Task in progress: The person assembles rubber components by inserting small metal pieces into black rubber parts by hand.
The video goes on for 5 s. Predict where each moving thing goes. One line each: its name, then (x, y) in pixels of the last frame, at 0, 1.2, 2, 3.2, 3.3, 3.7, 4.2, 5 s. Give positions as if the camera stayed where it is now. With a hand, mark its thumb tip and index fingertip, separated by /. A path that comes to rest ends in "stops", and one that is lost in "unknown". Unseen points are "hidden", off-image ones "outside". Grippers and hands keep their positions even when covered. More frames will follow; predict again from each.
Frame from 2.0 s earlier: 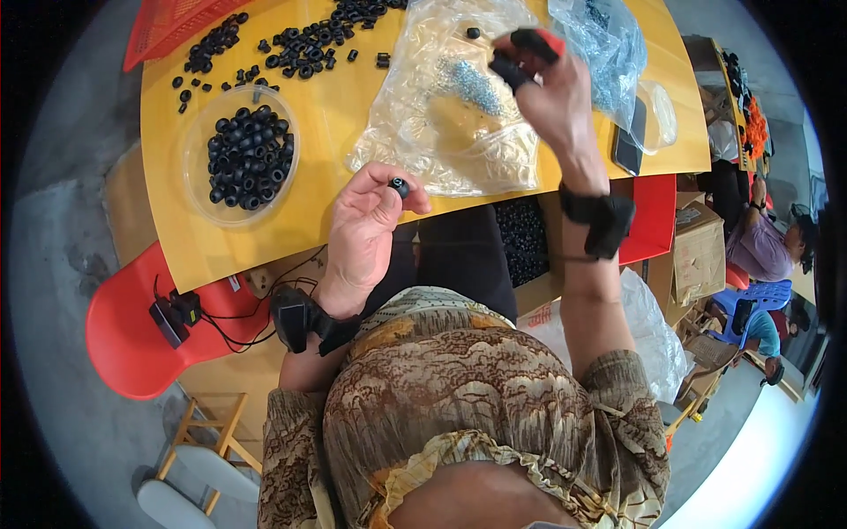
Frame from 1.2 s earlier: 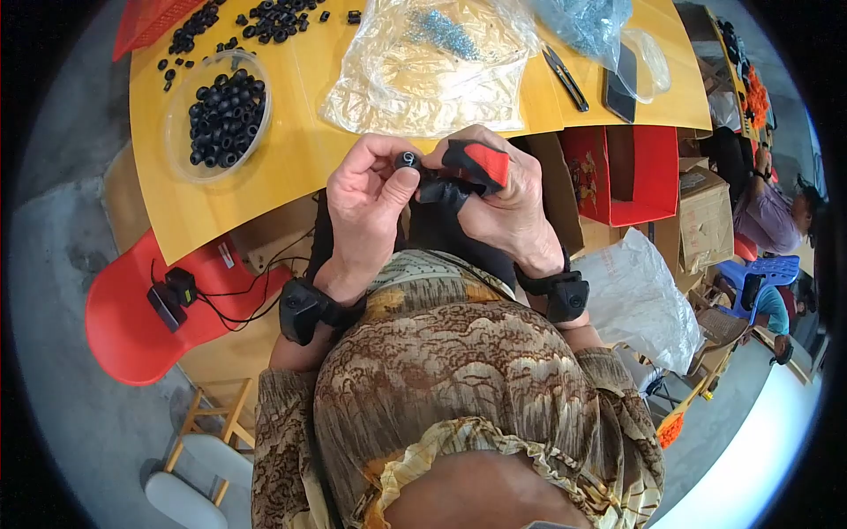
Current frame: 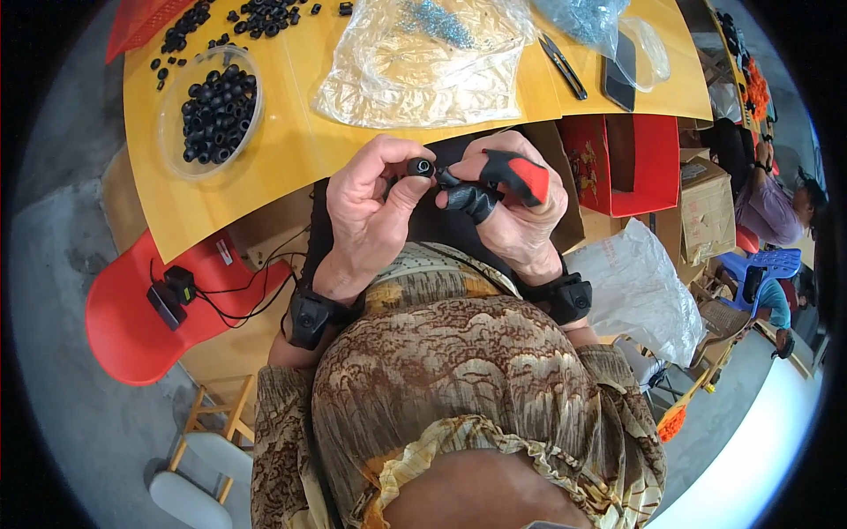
black rounded rubber cap with metal spring: (420, 168) (438, 189) (434, 198) (453, 205) (450, 203) (452, 209) (453, 219) (457, 215)
small black cylindrical plug: (445, 176) (454, 197) (453, 205) hidden hidden hidden hidden hidden
left hand: (428, 172)/(426, 157) (436, 189)/(442, 176) (438, 193)/(439, 194) (455, 207)/(458, 205) (451, 205)/(456, 203) (447, 206)/(456, 205) (459, 223)/(462, 210) (472, 264)/(483, 178)
right hand: (441, 197)/(455, 175) (450, 210)/(468, 191) (466, 222)/(469, 212) (463, 210)/(473, 211) (462, 210)/(472, 211) (471, 216)/(474, 210) (467, 229)/(468, 211) (462, 233)/(445, 216)

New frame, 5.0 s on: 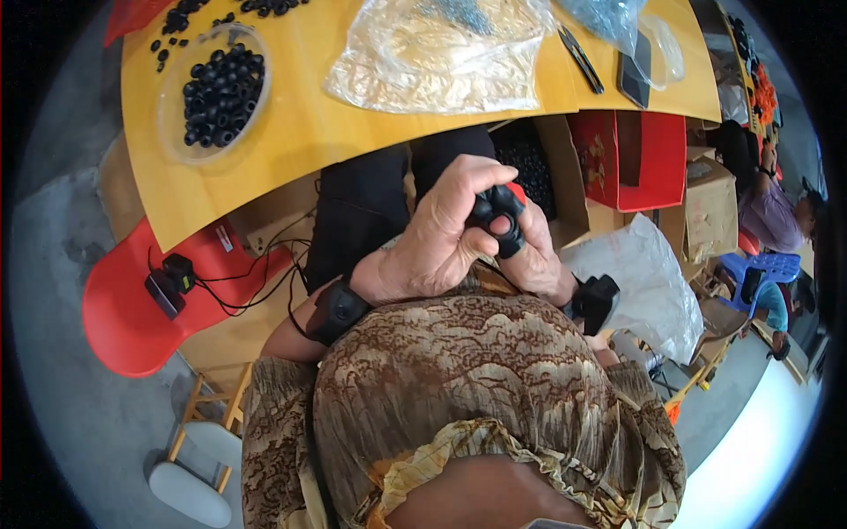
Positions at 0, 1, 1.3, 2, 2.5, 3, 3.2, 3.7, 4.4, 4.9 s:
black rounded rubber cap with metal spring: (483, 212) (531, 174) (523, 172) hidden hidden hidden hidden hidden hidden hidden
black rounded rubber cap: hidden hidden outside outside outside outside (462, 5) (453, 53) (392, 111) (389, 112)
left hand: (502, 266)/(513, 173) (497, 191)/(502, 158) (507, 192)/(516, 171) (348, 101)/(390, 98) (330, 100)/(363, 95) (348, 106)/(378, 104) (356, 107)/(385, 105) (395, 98)/(417, 87) (370, 106)/(402, 99) (372, 112)/(392, 93)
right hand: (487, 230)/(468, 211) (563, 178)/(509, 190) (550, 180)/(507, 180) (563, 149)/(563, 125) outside outside outside (487, 64)/(465, 33) (470, 57)/(453, 35) (460, 63)/(461, 42)

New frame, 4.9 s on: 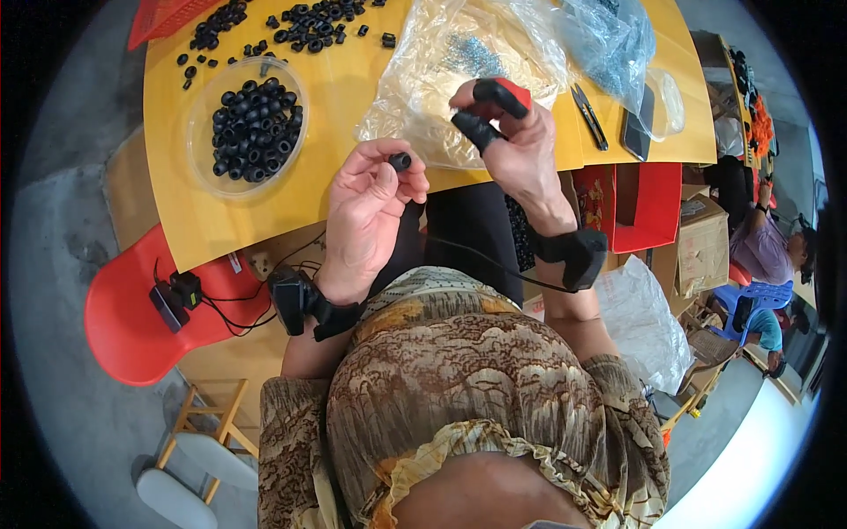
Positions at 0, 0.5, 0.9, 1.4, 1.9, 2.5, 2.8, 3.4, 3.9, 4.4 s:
black rounded rubber cap: (400, 161) (416, 179) (428, 192) (424, 191) (395, 185) (418, 194) (417, 200) (411, 198) (394, 189) (426, 188)
small metal spring: (457, 112) (434, 184) (424, 184) (410, 185) (397, 185) (403, 191) (406, 193) (412, 198) (421, 192) (429, 186)
small black cylindrical plug: (388, 44) (388, 44) (388, 44) (388, 44) (388, 44) (388, 44) (388, 44) (404, 74) (420, 103) hidden
left hand: (387, 161)/(404, 145) (408, 183)/(414, 171) (432, 195)/(427, 180) (423, 193)/(430, 182) (396, 189)/(398, 178) (425, 200)/(425, 186) (423, 204)/(423, 193) (413, 201)/(412, 194) (397, 190)/(399, 183) (433, 193)/(427, 180)
right hand: (459, 121)/(461, 104) (451, 191)/(444, 179) (459, 200)/(456, 181) (454, 210)/(443, 195) (450, 176)/(443, 146) (464, 213)/(445, 196) (459, 218)/(440, 202) (426, 48)/(422, 41) (432, 112)/(429, 93) (466, 220)/(452, 191)

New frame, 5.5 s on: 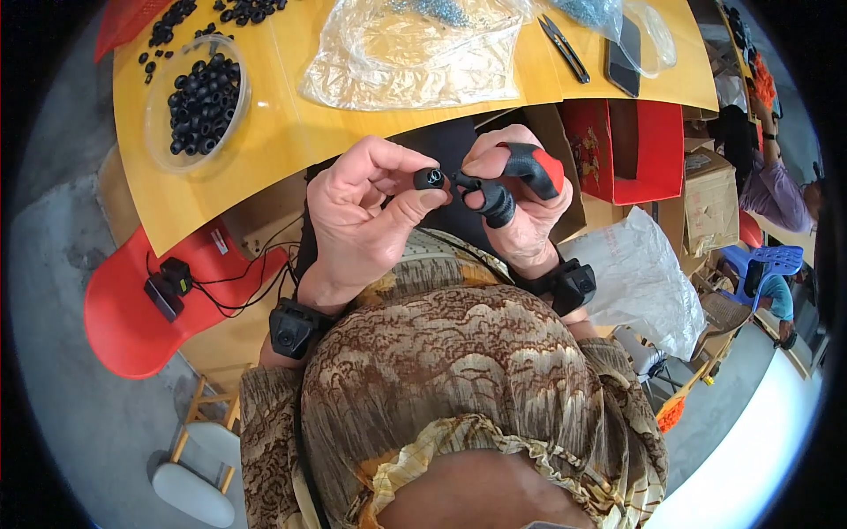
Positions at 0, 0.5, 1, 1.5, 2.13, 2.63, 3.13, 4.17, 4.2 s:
black rounded rubber cap: (427, 179) (433, 185) (436, 190) (432, 196) (440, 209) (450, 217) (456, 229) (448, 215) (448, 215)
small black cylindrical plug: (464, 180) (455, 188) (448, 195) (437, 200) hidden hidden hidden hidden hidden
left hand: (439, 193)/(424, 170) (445, 199)/(433, 178) (446, 195)/(433, 182) (437, 196)/(430, 188) (442, 205)/(433, 202) (453, 220)/(446, 212) (463, 236)/(459, 223) (457, 219)/(463, 206) (457, 218)/(462, 205)
right hand: (457, 197)/(472, 173) (455, 205)/(465, 186) (455, 206)/(463, 190) (450, 226)/(459, 199) (450, 222)/(463, 207) (460, 224)/(470, 204) (461, 238)/(450, 230) (477, 214)/(444, 206) (479, 213)/(443, 205)

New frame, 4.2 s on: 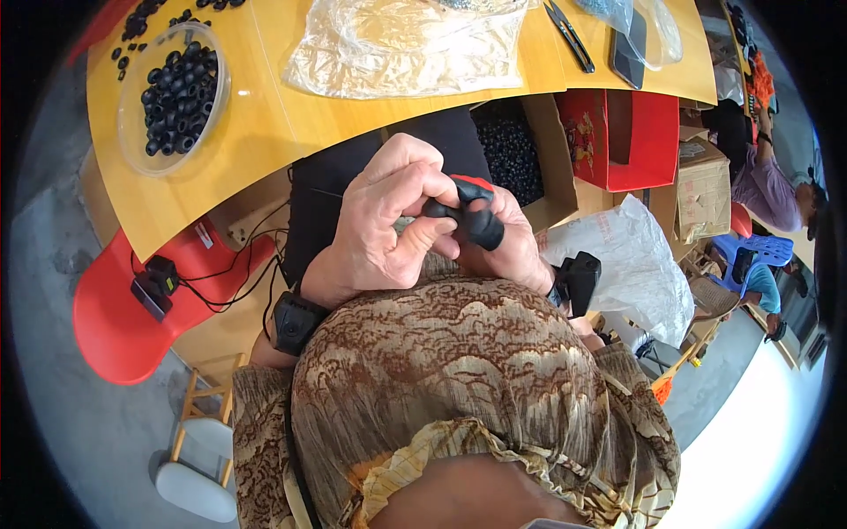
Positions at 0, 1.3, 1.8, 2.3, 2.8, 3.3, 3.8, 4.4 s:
black rounded rubber cap: (435, 209) (447, 224) (437, 186) (426, 145) (437, 185) (444, 198) (444, 216) (451, 219)
left hand: (445, 211)/(452, 199) (462, 239)/(449, 216) (512, 256)/(498, 194) (461, 162)/(452, 126) (453, 180)/(443, 162) (445, 192)/(447, 182) (446, 203)/(449, 203) (450, 209)/(453, 206)
right hand: (469, 208)/(431, 198) (452, 228)/(446, 219) (436, 251)/(421, 238) (449, 148)/(421, 145) (454, 189)/(449, 155) (454, 214)/(470, 202) (456, 230)/(469, 216) (461, 232)/(471, 219)

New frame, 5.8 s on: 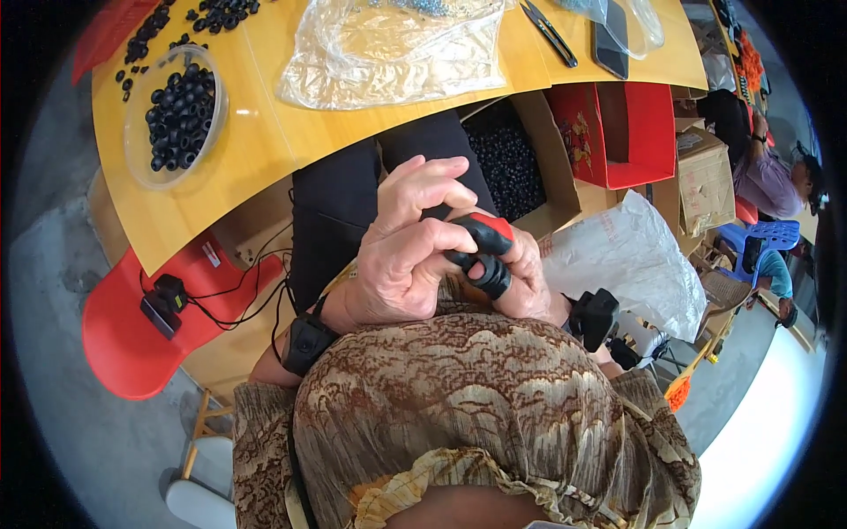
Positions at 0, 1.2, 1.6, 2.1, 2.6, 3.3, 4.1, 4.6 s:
black rounded rubber cap: hidden hidden hidden hidden hidden hidden (267, 125) (366, 146)
small metal spring: hidden hidden hidden hidden hidden (462, 41) (424, 108) (395, 150)
left hand: (473, 260)/(465, 243) (292, 132)/(367, 113) (191, 158)/(210, 125) (177, 143)/(166, 130) (193, 133)/(181, 127) (216, 115)/(207, 109) (257, 146)/(263, 112) (388, 153)/(371, 131)
right hand: (458, 273)/(447, 253) (557, 182)/(548, 158) (500, 38)/(500, 19) (482, 18)/(479, 2) outside (473, 54)/(466, 27) (428, 122)/(427, 86) (402, 167)/(400, 132)

